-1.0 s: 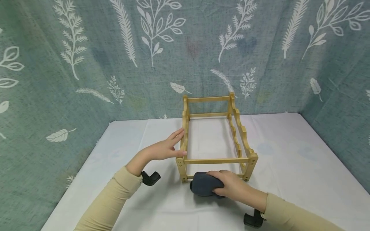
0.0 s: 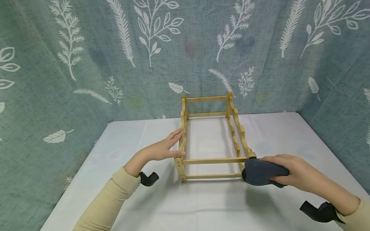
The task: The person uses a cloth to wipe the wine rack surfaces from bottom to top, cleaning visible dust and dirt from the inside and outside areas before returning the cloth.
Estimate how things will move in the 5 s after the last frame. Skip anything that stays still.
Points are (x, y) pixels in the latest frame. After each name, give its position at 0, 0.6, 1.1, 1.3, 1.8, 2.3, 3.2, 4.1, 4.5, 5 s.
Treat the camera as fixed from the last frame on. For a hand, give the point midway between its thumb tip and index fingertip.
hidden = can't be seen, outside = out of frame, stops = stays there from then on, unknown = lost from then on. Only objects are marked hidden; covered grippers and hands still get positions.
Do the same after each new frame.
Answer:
dark blue cloth: (262, 172) (257, 183) (265, 170) (260, 170) (216, 172) (188, 171) (252, 171) (179, 180) (182, 183) (182, 178)
right hand: (258, 170) (250, 180) (258, 168) (254, 166) (213, 169) (188, 169) (246, 168) (177, 177) (180, 178) (180, 173)

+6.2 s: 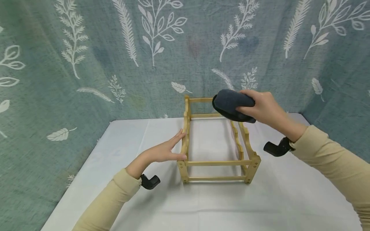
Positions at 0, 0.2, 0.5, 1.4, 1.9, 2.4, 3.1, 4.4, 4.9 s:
dark blue cloth: (232, 105) (231, 106) (217, 112) (199, 124) (206, 123) (220, 122) (198, 124) (206, 112) (200, 106)
wooden wine rack: (215, 138) (217, 140) (220, 145) stops
left hand: (180, 143) (181, 145) (183, 151) (183, 156) stops
right hand: (229, 103) (226, 102) (212, 109) (193, 121) (203, 119) (220, 117) (192, 120) (200, 108) (195, 102)

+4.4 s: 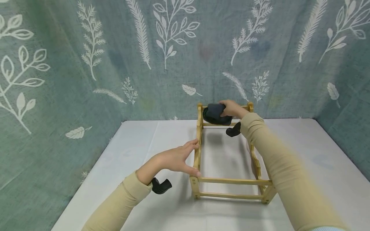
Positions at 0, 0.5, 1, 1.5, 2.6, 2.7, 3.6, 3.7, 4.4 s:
dark blue cloth: (216, 114) (210, 109) (234, 108) (210, 110) (241, 104) (249, 105) (293, 162) (293, 162) (292, 165)
right hand: (211, 111) (206, 104) (228, 103) (207, 106) (237, 99) (245, 100) (286, 159) (285, 160) (282, 158)

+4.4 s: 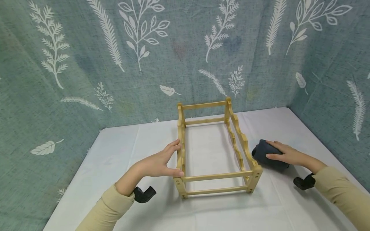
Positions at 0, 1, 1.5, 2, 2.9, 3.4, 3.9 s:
wooden wine rack: (212, 146) (212, 146) (212, 146) (207, 146) (203, 144) (202, 140) (202, 139)
right hand: (259, 148) (257, 154) (262, 151) (260, 156) stops

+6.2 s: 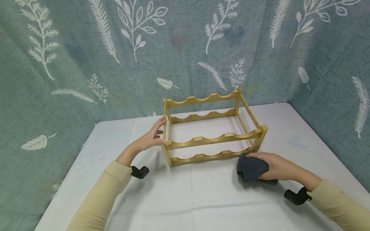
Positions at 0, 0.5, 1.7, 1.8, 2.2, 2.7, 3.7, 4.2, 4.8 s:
dark blue cloth: (253, 168) (181, 171) (256, 163) (260, 163) (231, 167) (174, 176) (256, 163) (271, 147) (263, 163)
right hand: (243, 166) (175, 168) (249, 162) (252, 162) (223, 165) (169, 173) (248, 162) (264, 146) (256, 162)

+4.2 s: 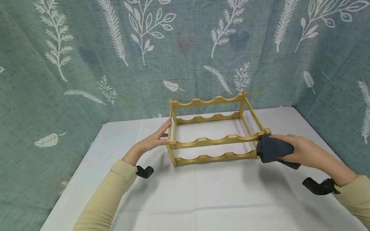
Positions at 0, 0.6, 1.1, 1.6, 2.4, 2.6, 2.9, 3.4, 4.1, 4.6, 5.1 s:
dark blue cloth: (275, 150) (268, 166) (277, 153) (270, 161) (256, 151) (234, 152) (204, 151) (168, 159) (261, 150) (243, 153) (167, 156)
right hand: (268, 148) (260, 164) (269, 153) (262, 163) (249, 152) (228, 154) (198, 155) (163, 161) (255, 152) (237, 154) (163, 158)

